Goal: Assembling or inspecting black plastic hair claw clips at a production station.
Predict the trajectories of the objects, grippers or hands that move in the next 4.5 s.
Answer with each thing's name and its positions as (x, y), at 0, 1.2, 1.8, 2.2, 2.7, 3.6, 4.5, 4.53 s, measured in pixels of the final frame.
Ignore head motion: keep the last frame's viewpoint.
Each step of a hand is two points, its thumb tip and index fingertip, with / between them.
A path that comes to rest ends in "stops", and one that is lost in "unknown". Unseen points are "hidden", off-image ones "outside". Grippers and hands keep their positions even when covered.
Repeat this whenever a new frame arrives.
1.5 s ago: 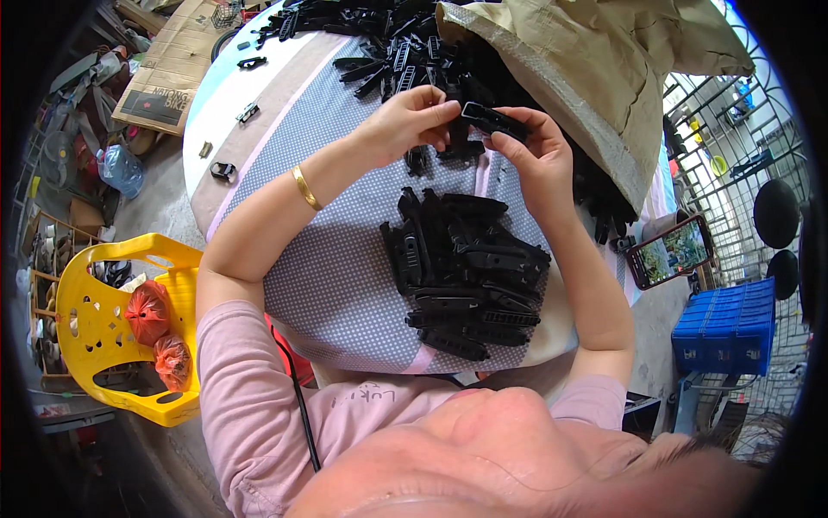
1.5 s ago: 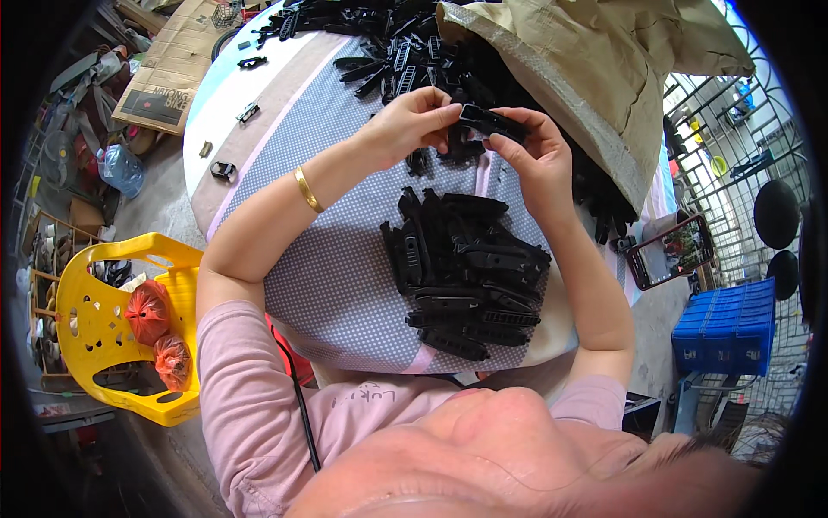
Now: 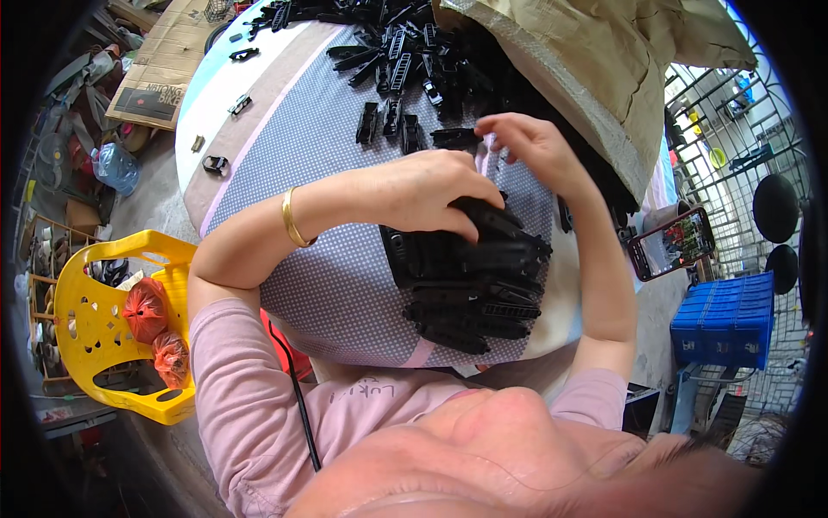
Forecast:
black plastic hair clip: (454, 137) (472, 136) (481, 137) (477, 142) (479, 151) (461, 188) stops
black plastic hair clip: hidden hidden hidden hidden hidden (411, 136) (471, 97) (471, 97)
left hand: (469, 227)/(494, 198) (470, 90)/(470, 122) (470, 147)/(470, 129) (453, 156)/(471, 110) (460, 174)/(483, 133) (431, 71)/(434, 62) (461, 86)/(467, 76) (465, 90)/(468, 78)
right hand: (489, 145)/(477, 130) (472, 155)/(473, 121) (475, 151)/(475, 121) (468, 165)/(478, 112) (488, 165)/(481, 142) (425, 165)/(409, 140) (490, 98)/(476, 92) (491, 98)/(477, 92)

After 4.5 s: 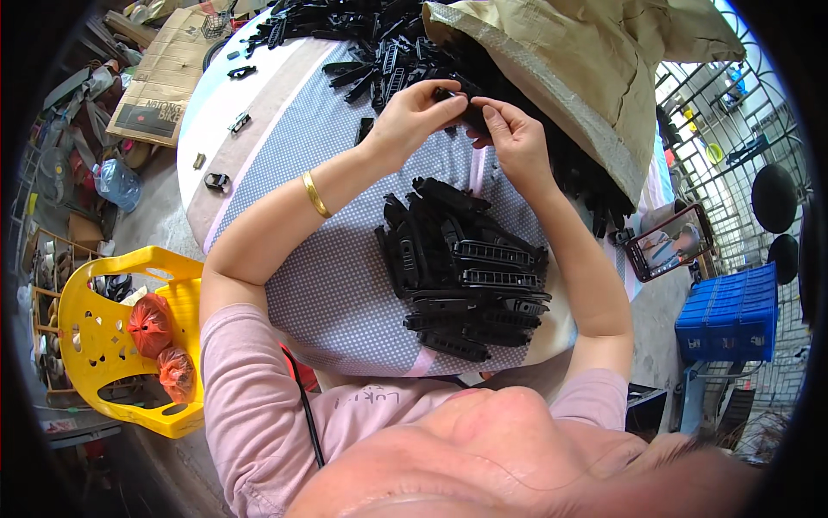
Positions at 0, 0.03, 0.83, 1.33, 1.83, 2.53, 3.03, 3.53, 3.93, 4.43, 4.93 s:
black plastic hair clip: (463, 109) (463, 109) (462, 110) (446, 194) (445, 196) (445, 196) (445, 196) (445, 196) (445, 196) hidden hidden
black plastic hair clip: hidden hidden hidden hidden hidden (489, 116) (485, 122) (477, 111) (399, 173) stops
black plastic hair clip: hidden hidden hidden hidden (455, 155) (459, 164) (459, 164) (459, 164) (452, 157) (459, 160) (458, 127)
left hand: (454, 98)/(459, 88) (458, 103)/(461, 91) (469, 124)/(472, 102) (386, 157)/(385, 111) (412, 101)/(432, 91) (453, 99)/(465, 97) (460, 105)/(461, 97) (460, 120)/(470, 92) (402, 172)/(409, 163) (440, 139)/(441, 125) (436, 130)/(440, 112)
right hand: (482, 109)/(469, 104) (483, 109)/(470, 103) (463, 137)/(466, 113) (456, 184)/(457, 171) (460, 158)/(471, 142) (471, 126)/(484, 96) (456, 135)/(474, 104) (465, 137)/(473, 113) (450, 170)/(456, 148) (466, 167)/(466, 154) (484, 111)/(474, 128)

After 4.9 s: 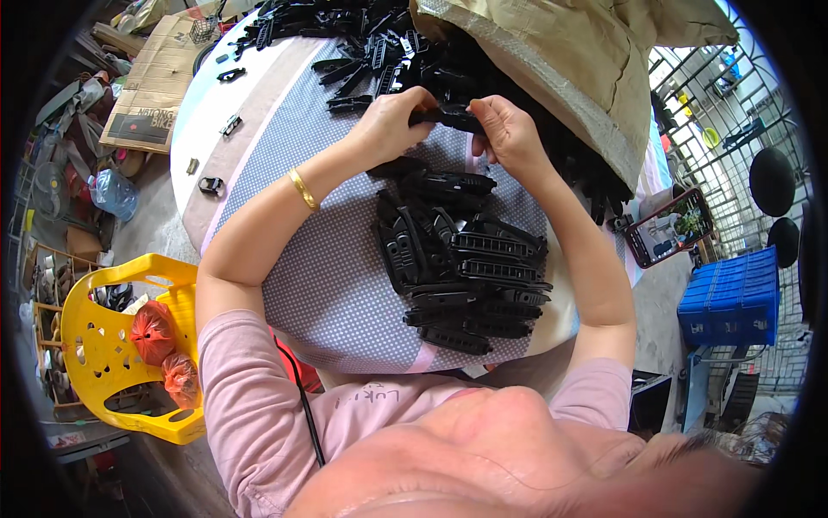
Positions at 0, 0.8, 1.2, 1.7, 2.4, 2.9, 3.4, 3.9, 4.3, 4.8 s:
black plastic hair clip: (450, 118) (459, 119) (461, 115) (463, 108) (502, 205) stops
black plastic hair clip: hidden hidden hidden hidden hidden (445, 132) (463, 128) (449, 126) (448, 132) (445, 163)
left hand: (428, 123)/(431, 104) (458, 118)/(451, 103) (442, 118)/(450, 96) (454, 116)/(461, 93) (486, 126)/(458, 117) (418, 140)/(413, 120) (424, 135)/(440, 125) (441, 136)/(442, 111) (433, 145)/(443, 120) (444, 142)/(436, 143)
right hand: (476, 101)/(467, 119) (475, 103)/(477, 118) (462, 141)/(472, 90) (475, 134)/(478, 104) (500, 132)/(505, 128) (489, 137)/(480, 105) (458, 142)/(458, 114) (453, 146)/(455, 110) (462, 154)/(462, 124) (498, 127)/(482, 102)

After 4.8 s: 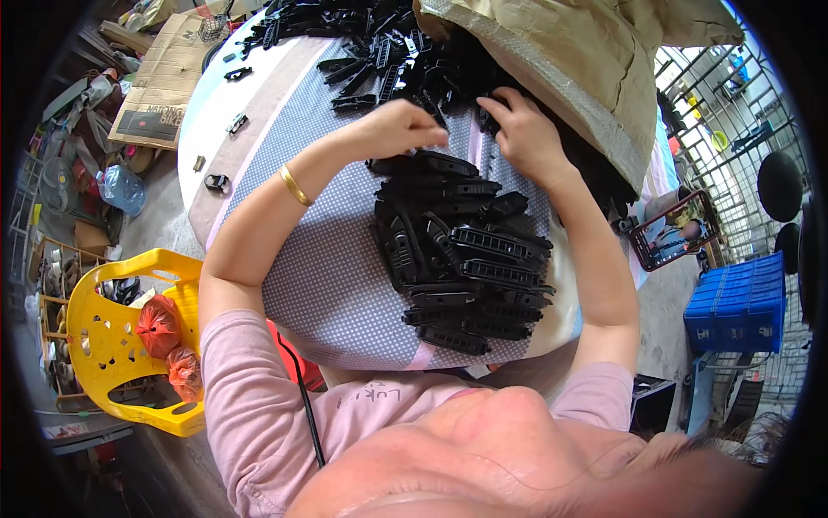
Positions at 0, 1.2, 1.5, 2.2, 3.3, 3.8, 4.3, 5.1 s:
black plastic hair clip: (489, 117) (457, 107) (446, 116) (467, 114) (449, 218) stops
black plastic hair clip: hidden hidden hidden hidden (481, 128) (475, 110) (468, 124) (466, 108)
left hand: (447, 142)/(439, 143) (430, 118)/(440, 85) (438, 126)/(442, 94) (447, 126)/(458, 94) (385, 84)/(374, 67) (439, 104)/(449, 107) (450, 106)/(454, 118) (460, 115)/(460, 99)
right hand: (501, 126)/(485, 102) (473, 119)/(468, 90) (469, 131)/(458, 106) (471, 140)/(470, 117) (482, 137)/(482, 112) (475, 126)/(476, 96) (480, 139)/(481, 117) (475, 118)/(485, 91)

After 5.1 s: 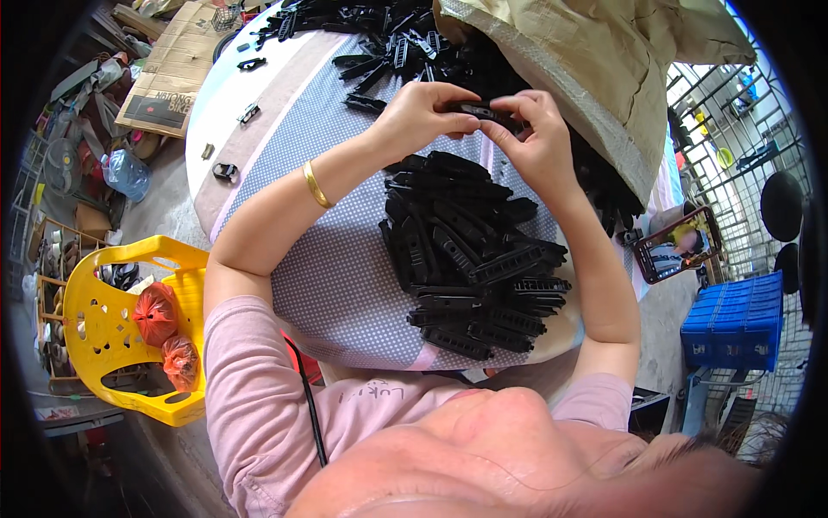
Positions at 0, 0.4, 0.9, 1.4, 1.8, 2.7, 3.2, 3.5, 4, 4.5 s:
black plastic hair clip: (483, 113) (479, 120) (479, 190) (479, 190) (479, 190) (479, 190) (479, 190) (479, 190) (479, 190) hidden
black plastic hair clip: hidden hidden hidden (496, 121) (483, 95) (481, 129) hidden hidden hidden hidden
black plastic hair clip: hidden hidden hidden hidden hidden hidden hidden (372, 67) (447, 76) (467, 100)
left hand: (476, 119)/(476, 104) (465, 131)/(472, 108) (434, 139)/(446, 119) (395, 56)/(402, 52) (449, 78)/(474, 85) (471, 145)/(477, 117) (397, 74)/(397, 59) (373, 76)/(371, 62) (438, 74)/(452, 67) (459, 100)/(469, 81)
right hand: (491, 123)/(502, 97) (482, 142)/(491, 113) (455, 140)/(447, 121) (487, 129)/(481, 107) (500, 108)/(500, 89) (484, 149)/(491, 124) (499, 119)/(491, 96) (497, 122)/(488, 91) (503, 119)/(504, 100) (489, 109)/(475, 104)

